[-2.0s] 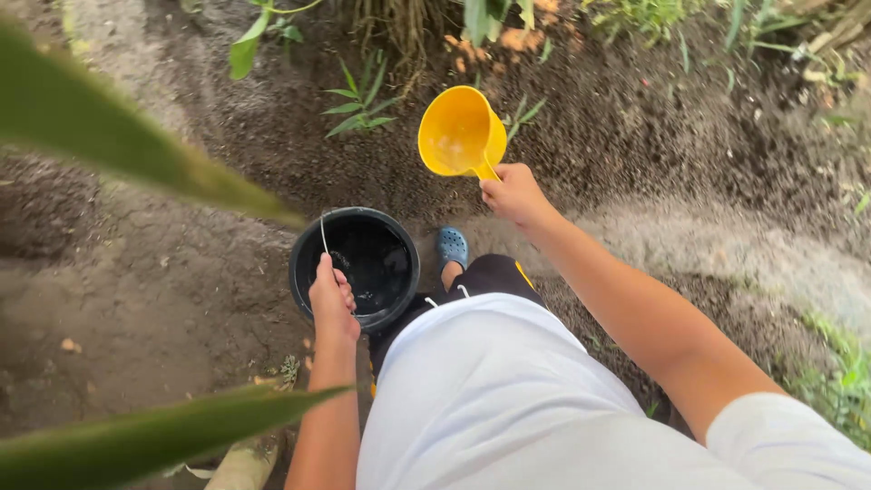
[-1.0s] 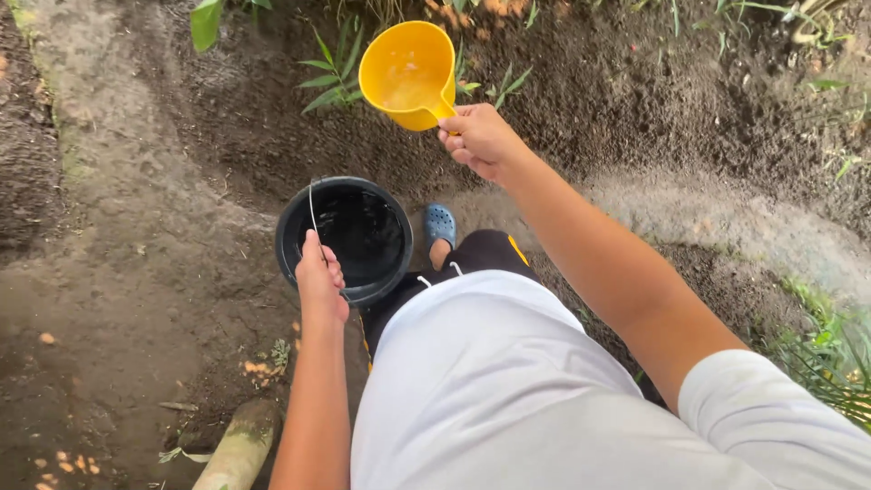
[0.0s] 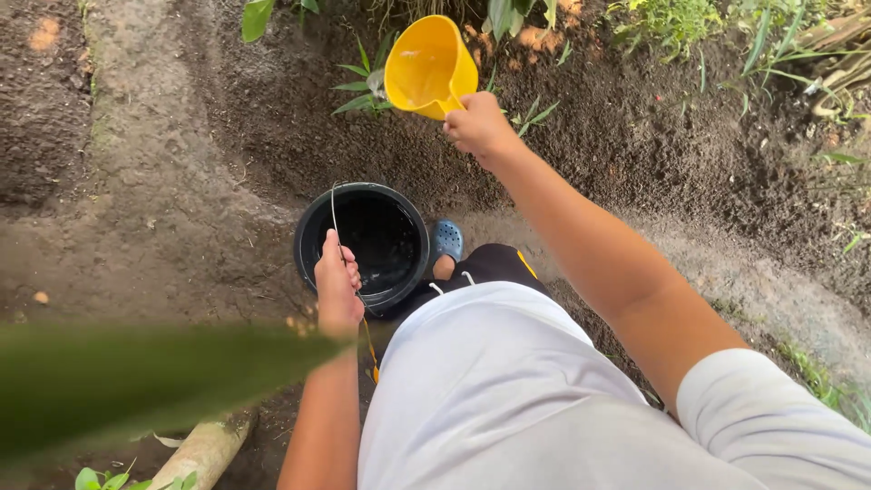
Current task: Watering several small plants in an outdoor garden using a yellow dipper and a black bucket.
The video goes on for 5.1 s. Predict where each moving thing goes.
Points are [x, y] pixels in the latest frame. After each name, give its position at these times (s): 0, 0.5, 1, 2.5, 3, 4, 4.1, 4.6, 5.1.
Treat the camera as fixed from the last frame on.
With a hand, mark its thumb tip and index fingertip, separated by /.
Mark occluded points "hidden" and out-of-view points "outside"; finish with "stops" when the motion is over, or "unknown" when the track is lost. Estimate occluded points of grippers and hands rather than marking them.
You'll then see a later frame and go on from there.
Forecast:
yellow plastic dipper: [430, 67] [452, 87] [434, 53] [465, 104] [454, 66] [578, 120] [583, 106] [580, 143] [584, 135]
black bucket with wire handle: [362, 246] [350, 253] [359, 249] [368, 243] [374, 244] [407, 232] [410, 231] [420, 234] [420, 236]
left hand: [329, 233]/[347, 257] [318, 243]/[335, 267] [326, 240]/[343, 263] [345, 231]/[357, 257] [350, 230]/[363, 257] [395, 219]/[401, 248] [398, 219]/[402, 247] [410, 217]/[413, 246] [407, 219]/[412, 248]
right hand: [447, 121]/[444, 120] [467, 138]/[464, 136] [454, 114]/[448, 110] [485, 151]/[483, 150] [469, 122]/[469, 118] [562, 170]/[572, 152] [566, 159]/[580, 144] [597, 179]/[592, 164] [571, 178]/[577, 162]

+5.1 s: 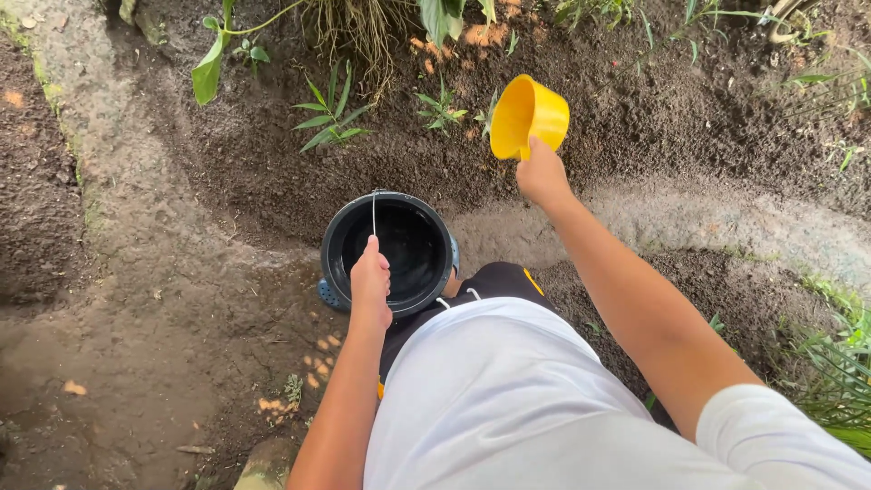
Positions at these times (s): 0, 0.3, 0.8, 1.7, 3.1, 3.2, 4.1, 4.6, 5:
yellow plastic dipper: [529, 118] [528, 95] [532, 169] [523, 159] [402, 225] [397, 225] [407, 228] [473, 134] [503, 112]
right hand: [526, 163]/[530, 146] [536, 138]/[539, 114] [537, 199]/[541, 180] [541, 183]/[535, 178] [466, 263]/[442, 243] [461, 260]/[435, 242] [471, 266]/[448, 251] [491, 180]/[491, 180] [523, 153]/[518, 146]

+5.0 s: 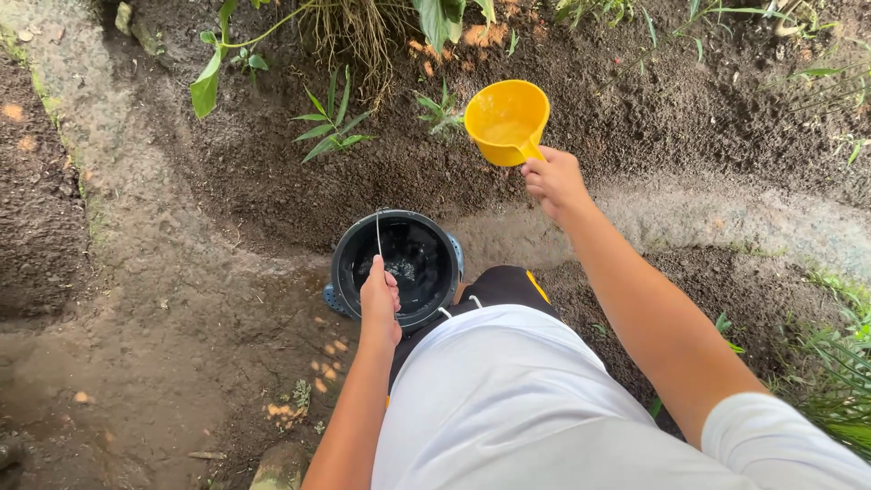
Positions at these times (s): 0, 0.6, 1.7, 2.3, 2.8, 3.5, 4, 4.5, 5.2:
yellow plastic dipper: [506, 122] [533, 163] [571, 168] [600, 131] [581, 173] [582, 152] [564, 249] [576, 174] [420, 235]
black bucket with wire handle: [395, 269] [395, 255] [402, 256] [407, 257] [407, 258] [408, 252] [405, 249] [386, 255] [392, 237]
left hand: [376, 258]/[388, 283] [380, 244]/[392, 271] [390, 241]/[399, 269] [393, 241]/[404, 268] [394, 239]/[405, 267] [391, 226]/[401, 257] [385, 222]/[388, 255] [368, 224]/[370, 257] [369, 205]/[378, 240]
right hand: [527, 163]/[522, 156] [549, 202]/[542, 186] [585, 194]/[578, 181] [608, 166]/[606, 147] [593, 194]/[591, 181] [610, 186]/[602, 168] [560, 271]/[563, 261] [563, 215]/[566, 200] [474, 293]/[459, 260]

